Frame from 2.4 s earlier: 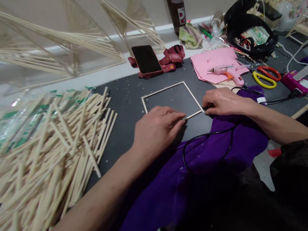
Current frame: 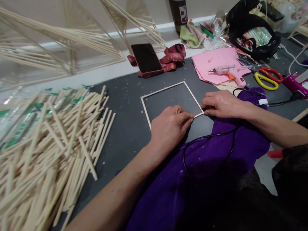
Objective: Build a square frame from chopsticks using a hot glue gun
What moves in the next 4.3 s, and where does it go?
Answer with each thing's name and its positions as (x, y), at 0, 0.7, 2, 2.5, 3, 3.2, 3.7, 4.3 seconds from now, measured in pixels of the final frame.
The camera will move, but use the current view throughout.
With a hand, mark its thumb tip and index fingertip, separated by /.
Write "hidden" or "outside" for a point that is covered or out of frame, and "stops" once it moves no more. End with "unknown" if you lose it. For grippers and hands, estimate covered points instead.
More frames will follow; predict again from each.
short wooden chopstick: (194, 117) (182, 124) (182, 124) (182, 124) (181, 124) (180, 123) (198, 115) (179, 127)
left hand: (191, 117)/(192, 119) (148, 140)/(151, 133) (151, 137)/(156, 135) (151, 136)/(157, 134) (152, 136)/(154, 134) (150, 137)/(153, 134) (194, 120)/(197, 115) (197, 119)/(197, 119)

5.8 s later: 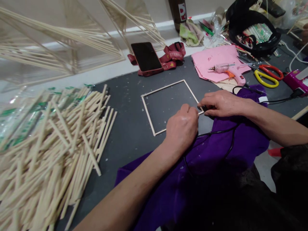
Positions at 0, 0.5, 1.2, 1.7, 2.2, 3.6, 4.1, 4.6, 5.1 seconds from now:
left hand: (193, 114)/(193, 117) (195, 114)/(194, 116) (197, 113)/(194, 115) (197, 114)/(197, 115) (150, 136)/(151, 132) (151, 135)/(159, 135) (151, 137)/(155, 133) (153, 135)/(160, 134) (155, 134)/(161, 135)
right hand: (206, 112)/(201, 111) (206, 112)/(202, 112) (206, 109)/(207, 112) (207, 108)/(207, 112) (203, 112)/(200, 109) (204, 109)/(202, 109) (206, 109)/(204, 109) stops

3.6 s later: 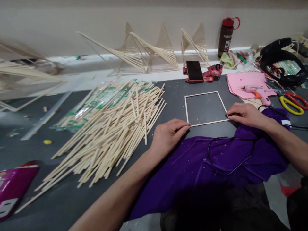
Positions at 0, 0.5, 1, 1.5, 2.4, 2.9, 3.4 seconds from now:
left hand: (187, 126)/(190, 128) (185, 128)/(188, 126) (187, 126)/(190, 128) (188, 127)/(190, 129) (179, 106)/(185, 101) (181, 95)/(185, 88) (181, 96)/(187, 90)
right hand: (229, 117)/(226, 117) (230, 117)/(228, 117) (230, 118)/(229, 118) (230, 119)/(229, 119) (226, 97)/(224, 101) (218, 92)/(215, 92) (217, 92)/(215, 93)

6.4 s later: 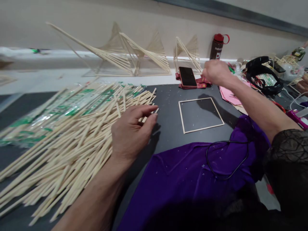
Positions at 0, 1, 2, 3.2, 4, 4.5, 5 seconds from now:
pink hot glue gun: (246, 98) (246, 98) (257, 83) (229, 91) hidden hidden (228, 96)
left hand: (153, 113)/(156, 109) (168, 120)/(171, 120) (182, 129)/(185, 131) (155, 122)/(160, 120) (180, 150)/(180, 143) (182, 165)/(183, 157) (121, 119)/(107, 113)

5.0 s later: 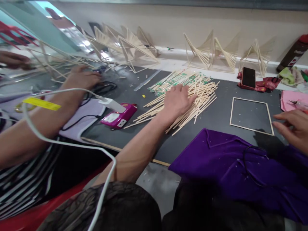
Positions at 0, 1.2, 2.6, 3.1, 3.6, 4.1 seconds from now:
small bunch of long chopsticks: hidden (157, 99) (158, 111) (157, 98) (169, 91) (187, 78)
left hand: (195, 96)/(189, 89) (157, 101)/(155, 107) (154, 115)/(153, 117) (139, 103)/(140, 105) (160, 97)/(160, 102) (193, 91)/(195, 95)
right hand: (276, 122)/(275, 118) (217, 119)/(218, 116) (211, 119)/(209, 113) (211, 119)/(208, 113) (211, 119)/(208, 113) (211, 108)/(208, 105)

